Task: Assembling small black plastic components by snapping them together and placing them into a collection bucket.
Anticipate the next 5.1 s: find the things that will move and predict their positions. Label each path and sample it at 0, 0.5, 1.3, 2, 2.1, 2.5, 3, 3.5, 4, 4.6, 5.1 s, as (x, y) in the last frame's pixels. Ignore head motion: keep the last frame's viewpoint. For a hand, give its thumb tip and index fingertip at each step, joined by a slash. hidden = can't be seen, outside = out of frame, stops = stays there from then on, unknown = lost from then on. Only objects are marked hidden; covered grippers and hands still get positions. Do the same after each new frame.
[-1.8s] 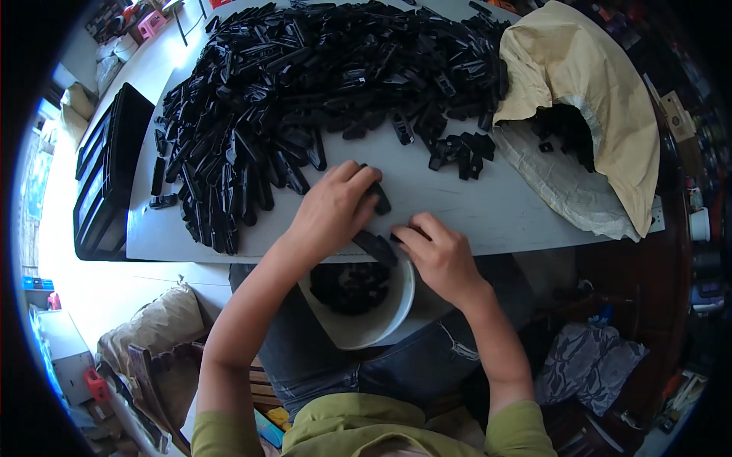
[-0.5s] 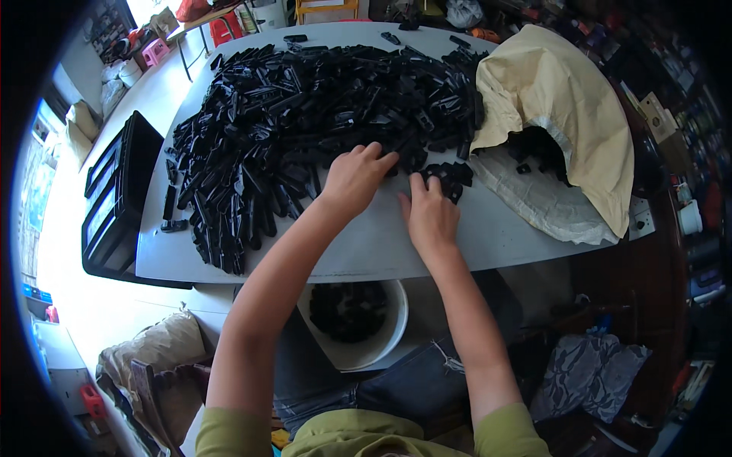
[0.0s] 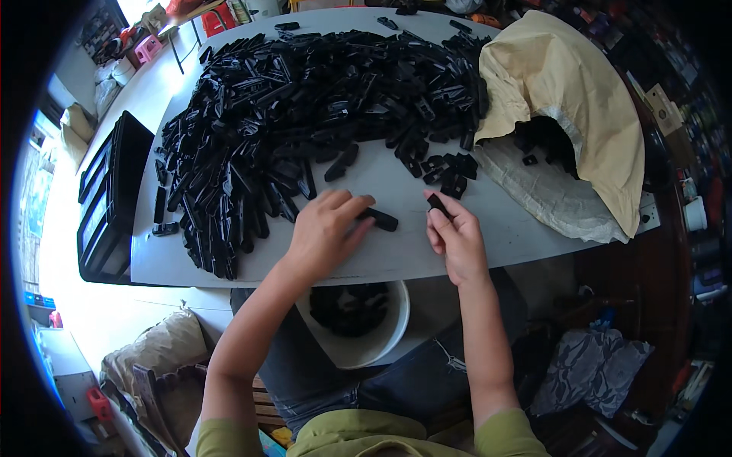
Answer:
long black plastic shell: (377, 218) (376, 242) hidden hidden hidden hidden hidden hidden hidden hidden hidden
small black plastic clip: (438, 206) (421, 246) hidden hidden hidden hidden hidden hidden hidden hidden hidden
long black plastic shell: (341, 162) (341, 162) (364, 165) (384, 245) (384, 245) (382, 245) (368, 255) hidden hidden hidden hidden
small black plastic clip: hidden hidden (461, 203) (428, 253) (426, 254) (420, 253) (399, 260) hidden hidden hidden hidden
long black plastic shell: hidden hidden hidden hidden hidden hidden hidden (343, 212) (379, 236) (386, 246) (371, 254)
small black plastic clip: hidden hidden hidden (428, 215) (428, 215) (428, 215) (428, 215) (412, 212) (420, 227) (416, 222) (420, 254)
left hand: (364, 226)/(372, 206) (366, 250)/(369, 236) (361, 175)/(359, 150) (370, 251)/(376, 235) (371, 251)/(377, 235) (372, 251)/(378, 235) (359, 261)/(368, 244) (349, 224)/(351, 203) (375, 255)/(374, 233) (390, 279)/(393, 257) (356, 267)/(359, 251)
right hand: (433, 208)/(424, 193) (411, 253)/(410, 232) (455, 203)/(462, 193) (410, 259)/(416, 240) (407, 258)/(413, 239) (404, 259)/(414, 242) (383, 261)/(390, 246) (405, 221)/(409, 203) (417, 239)/(424, 226) (411, 234)/(418, 220) (405, 267)/(403, 248)

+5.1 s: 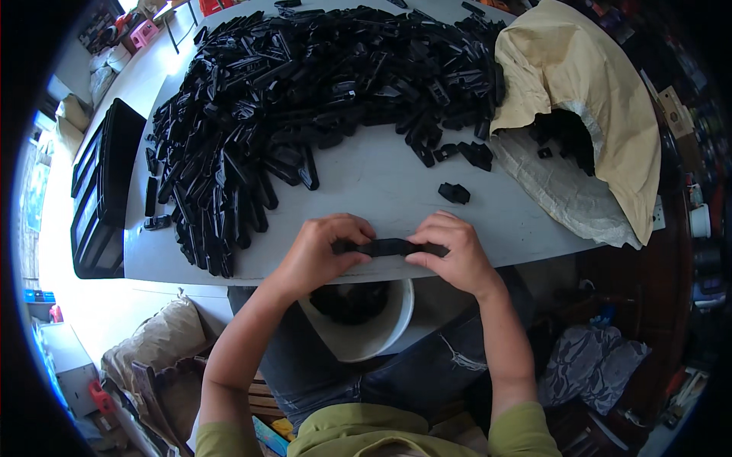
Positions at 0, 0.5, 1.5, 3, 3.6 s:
small black plastic clip: (430, 248) (414, 259) hidden hidden hidden
long black plastic shell: (308, 168) (308, 168) (346, 207) hidden hidden
small black plastic clip: (454, 193) (454, 193) (417, 210) hidden hidden
small black plastic clip: hidden hidden hidden (422, 192) (440, 222)
left hand: (362, 259)/(366, 244) (371, 269)/(373, 255) (356, 217)/(350, 192) (310, 204)/(310, 177) (349, 231)/(346, 217)
right hand: (414, 260)/(413, 241) (399, 273)/(399, 252) (433, 216)/(432, 195) (396, 263)/(401, 231) (434, 222)/(438, 206)

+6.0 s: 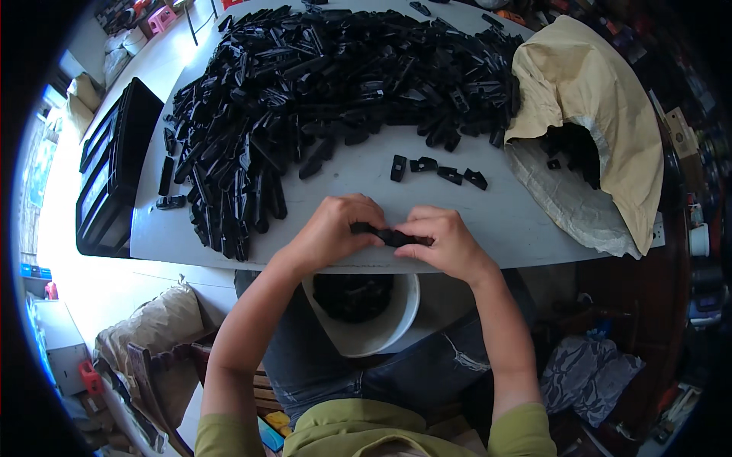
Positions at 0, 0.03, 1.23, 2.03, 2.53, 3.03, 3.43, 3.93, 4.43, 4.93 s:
long black plastic shell: (384, 235) (384, 236) (383, 251) (383, 251) (383, 251) (376, 258) hidden hidden hidden hidden
long black plastic shell: (317, 159) (317, 159) (358, 199) (385, 218) (383, 229) (375, 239) (358, 259) hidden hidden hidden
small black plastic clip: (398, 168) (398, 168) (413, 192) (417, 222) hidden hidden hidden hidden hidden hidden
long black plastic shell: hidden hidden hidden hidden hidden (381, 204) (387, 220) (391, 244) stops
small black plastic clip: (423, 165) (423, 165) (423, 165) (423, 165) (405, 184) (402, 239) (425, 238) hidden hidden hidden
long black plastic shell: hidden hidden hidden hidden hidden (379, 144) (379, 144) (381, 151) (380, 203) (392, 210)
small black plastic clip: (450, 175) (450, 175) (450, 175) (450, 175) (450, 175) (450, 175) (450, 175) (446, 168) (419, 204) (435, 221)
left hand: (373, 242)/(380, 225) (373, 243)/(381, 226) (356, 220)/(354, 195) (370, 221)/(378, 206) (328, 144)/(331, 130) (367, 202)/(384, 192) (366, 228)/(376, 211) (381, 174)/(379, 151) (377, 209)/(385, 193) (377, 215)/(383, 201)
right hand: (406, 254)/(400, 229) (402, 255)/(396, 231) (411, 199)/(407, 175) (410, 228)/(409, 208) (417, 192)/(408, 180) (403, 251)/(399, 221) (410, 240)/(413, 219) (439, 182)/(437, 158) (411, 211)/(415, 193) (415, 225)/(421, 207)

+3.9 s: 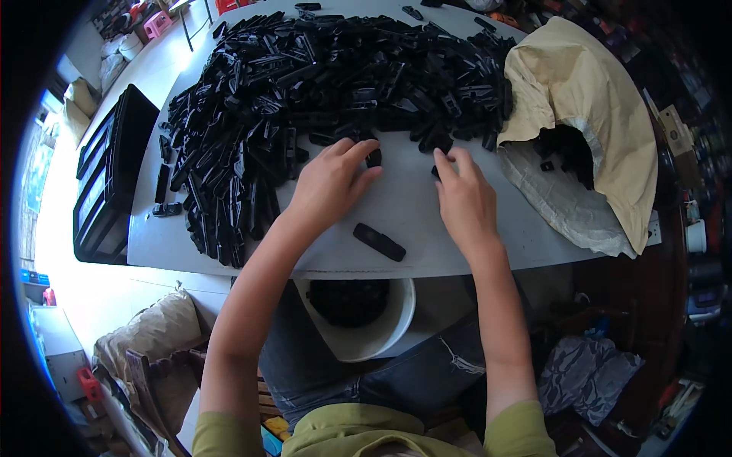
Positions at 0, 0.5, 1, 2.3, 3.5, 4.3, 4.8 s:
long black plastic shell: (373, 157) (373, 208) (384, 214) (384, 225) (384, 225) hidden hidden
small black plastic clip: (438, 171) (411, 208) (428, 224) hidden hidden hidden hidden
long black plastic shell: (325, 138) (325, 138) (325, 138) (373, 201) (396, 199) hidden hidden
small black plastic clip: (468, 183) (468, 183) (468, 183) (462, 206) (428, 211) hidden hidden
handful of small black clips: hidden hidden hidden hidden hidden (536, 141) (494, 174)
left hand: (374, 178)/(371, 156) (370, 214)/(378, 198) (370, 219)/(375, 205) (363, 203)/(364, 181) (384, 214)/(392, 198) (361, 253)/(358, 251) (376, 154)/(379, 132)
right hand: (431, 185)/(429, 162) (404, 214)/(407, 197) (408, 229)/(413, 211) (440, 204)/(445, 188) (408, 217)/(408, 195) (517, 142)/(539, 126) (483, 183)/(502, 157)

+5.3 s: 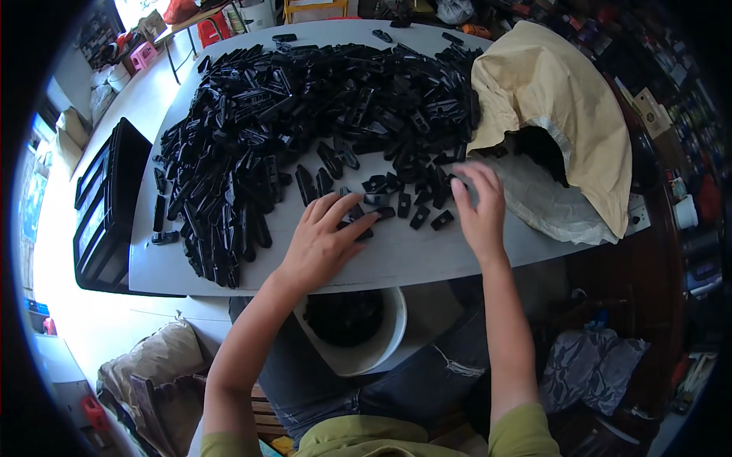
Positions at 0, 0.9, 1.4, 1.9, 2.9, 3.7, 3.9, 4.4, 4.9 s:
long black plastic shell: (357, 219) (364, 251) (361, 256) (370, 286) (370, 286) hidden hidden hidden hidden
small black plastic clip: (441, 219) (410, 254) (398, 268) hidden hidden hidden hidden hidden hidden
long black plastic shell: hidden (357, 208) (357, 208) (363, 213) (363, 257) hidden hidden hidden hidden
small black plastic clip: hidden (422, 218) (422, 218) (420, 218) (394, 263) hidden hidden hidden hidden
long black plastic shell: (325, 183) (325, 183) (325, 183) (325, 183) (325, 183) (349, 244) (354, 247) (359, 271) (359, 271)
small black plastic clip: hidden (384, 214) (384, 214) (384, 214) (384, 214) (387, 248) (392, 255) hidden hidden
long black plastic shell: (305, 184) (305, 184) (305, 184) (305, 184) (305, 184) (305, 184) (305, 184) (305, 184) (328, 198)
small black plastic clip: hidden hidden hidden hidden (407, 204) (407, 204) (407, 204) (407, 204) (424, 221)
left hand: (359, 244)/(374, 216) (353, 271)/(357, 250) (355, 275)/(358, 259) (351, 220)/(364, 200) (354, 266)/(362, 251) (350, 251)/(356, 235) (346, 259)/(352, 241) (322, 213)/(321, 191) (324, 205)/(323, 181)
right hand: (456, 186)/(456, 171) (402, 263)/(408, 247) (384, 277)/(384, 256) (414, 224)/(424, 209) (381, 267)/(377, 248) (385, 257)/(380, 230) (384, 261)/(383, 237) (394, 224)/(404, 208) (422, 225)/(416, 204)

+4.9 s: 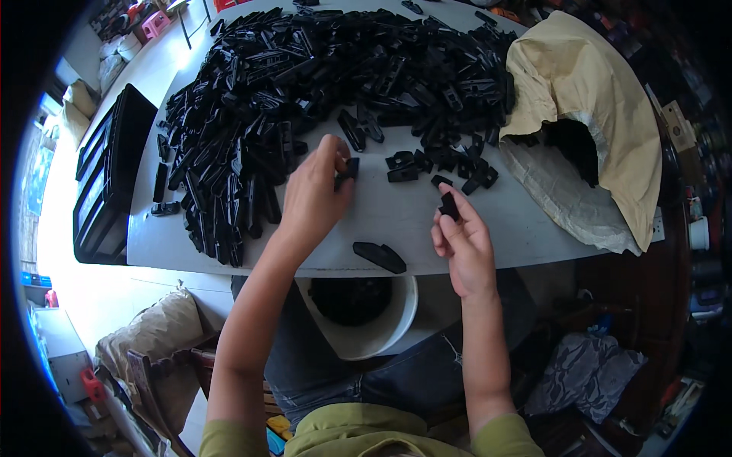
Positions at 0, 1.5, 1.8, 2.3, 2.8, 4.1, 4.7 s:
long black plastic shell: (347, 173) (363, 266) stops
long black plastic shell: (351, 130) (366, 193) (373, 213) (387, 244) stops
small black plastic clip: hidden (419, 197) (414, 223) hidden hidden hidden hidden
long black plastic shell: (369, 123) (369, 123) (369, 123) (369, 123) (382, 192) (374, 234) (374, 234)
small black plastic clip: hidden (389, 171) (389, 171) (389, 171) (428, 216) hidden hidden
small black plastic clip: hidden hidden hidden hidden (413, 163) (415, 167) (448, 193)
left hand: (339, 179)/(339, 153) (358, 209)/(364, 187) (361, 224)/(371, 206) (362, 179)/(377, 158) (378, 197)/(383, 180) (377, 188)/(382, 173) (367, 192)/(370, 179)
right hand: (446, 210)/(440, 186) (408, 201)/(420, 172) (405, 231)/(405, 211) (393, 192)/(391, 168) (424, 218)/(433, 205) (394, 179)/(409, 166) (438, 195)/(436, 173)

